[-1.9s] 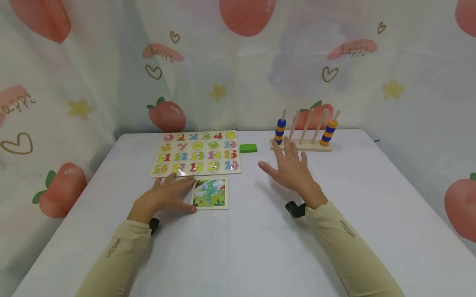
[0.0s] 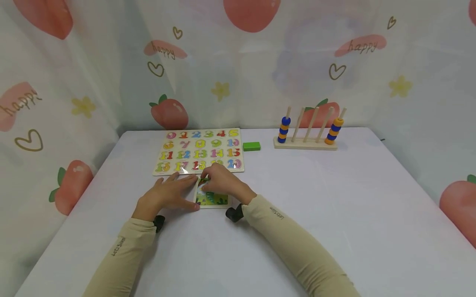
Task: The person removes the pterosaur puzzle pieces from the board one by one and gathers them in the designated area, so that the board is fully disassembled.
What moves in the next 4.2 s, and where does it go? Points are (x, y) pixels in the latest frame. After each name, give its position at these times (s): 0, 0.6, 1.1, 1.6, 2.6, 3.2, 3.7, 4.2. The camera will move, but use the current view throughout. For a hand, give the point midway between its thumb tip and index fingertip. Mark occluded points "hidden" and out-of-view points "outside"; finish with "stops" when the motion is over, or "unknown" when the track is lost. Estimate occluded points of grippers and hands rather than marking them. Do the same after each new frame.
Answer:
jigsaw piece with brown and green tree: (202, 181) (203, 181) (202, 179) (210, 175) (240, 168) (260, 163) (280, 159) (297, 158)
right hand: (210, 184) (210, 185) (210, 178) (220, 172) (251, 165) (272, 160) (291, 156) (307, 154)

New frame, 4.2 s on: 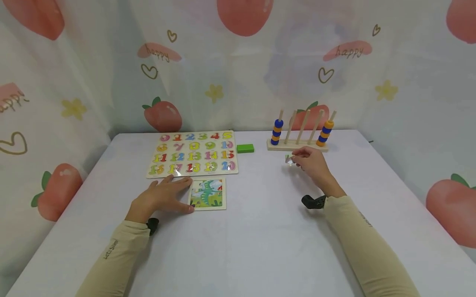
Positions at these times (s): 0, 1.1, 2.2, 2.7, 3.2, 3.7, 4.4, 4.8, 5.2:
jigsaw piece with brown and green tree: (290, 159) (303, 163) hidden (303, 164) stops
right hand: (300, 155) (313, 158) (302, 156) (278, 154) (257, 157) (236, 166) (217, 178) (213, 182) (211, 186)

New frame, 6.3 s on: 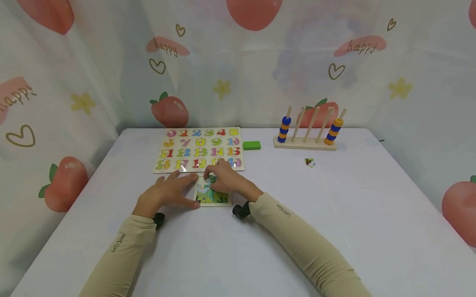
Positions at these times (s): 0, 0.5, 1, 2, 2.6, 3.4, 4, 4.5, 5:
jigsaw piece with teal dinosaur head: (212, 179) (213, 180) (212, 180) (230, 176) (252, 170) (281, 163) (304, 157) (320, 159) (322, 163)
right hand: (216, 184) (219, 181) (220, 180) (242, 172) (261, 166) (289, 158) (312, 151) (331, 153) (333, 159)

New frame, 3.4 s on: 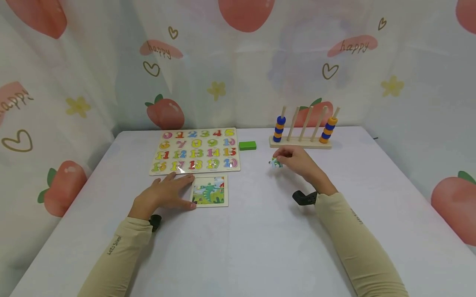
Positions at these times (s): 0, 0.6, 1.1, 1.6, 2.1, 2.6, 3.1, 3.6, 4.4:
jigsaw piece with teal dinosaur head: (276, 163) (299, 157) (314, 158) (317, 162) stops
right hand: (284, 157) (307, 150) (326, 152) (328, 158) (327, 156) (319, 153) (295, 156) (270, 160) (236, 176)

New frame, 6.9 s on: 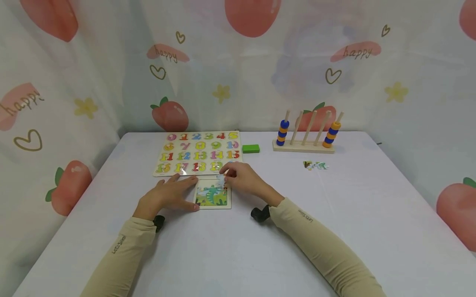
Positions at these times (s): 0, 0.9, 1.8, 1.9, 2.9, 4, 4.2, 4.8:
pale blue jigsaw piece with red spot: (221, 180) (240, 169) (268, 155) (271, 153) (305, 145) (335, 151) (336, 154) (335, 165)
right hand: (231, 177) (251, 165) (278, 151) (281, 150) (316, 140) (346, 145) (348, 150) (347, 161)

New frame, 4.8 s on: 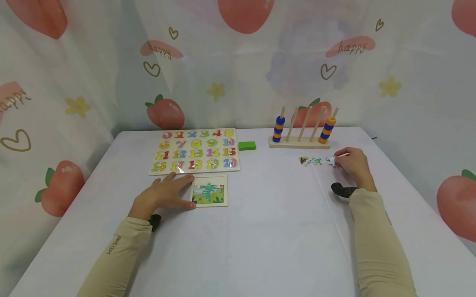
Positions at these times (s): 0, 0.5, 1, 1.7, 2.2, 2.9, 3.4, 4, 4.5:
right hand: (343, 157) (342, 152) (322, 139) (289, 143) (263, 153) (228, 171) (215, 178) (211, 185) (211, 188)

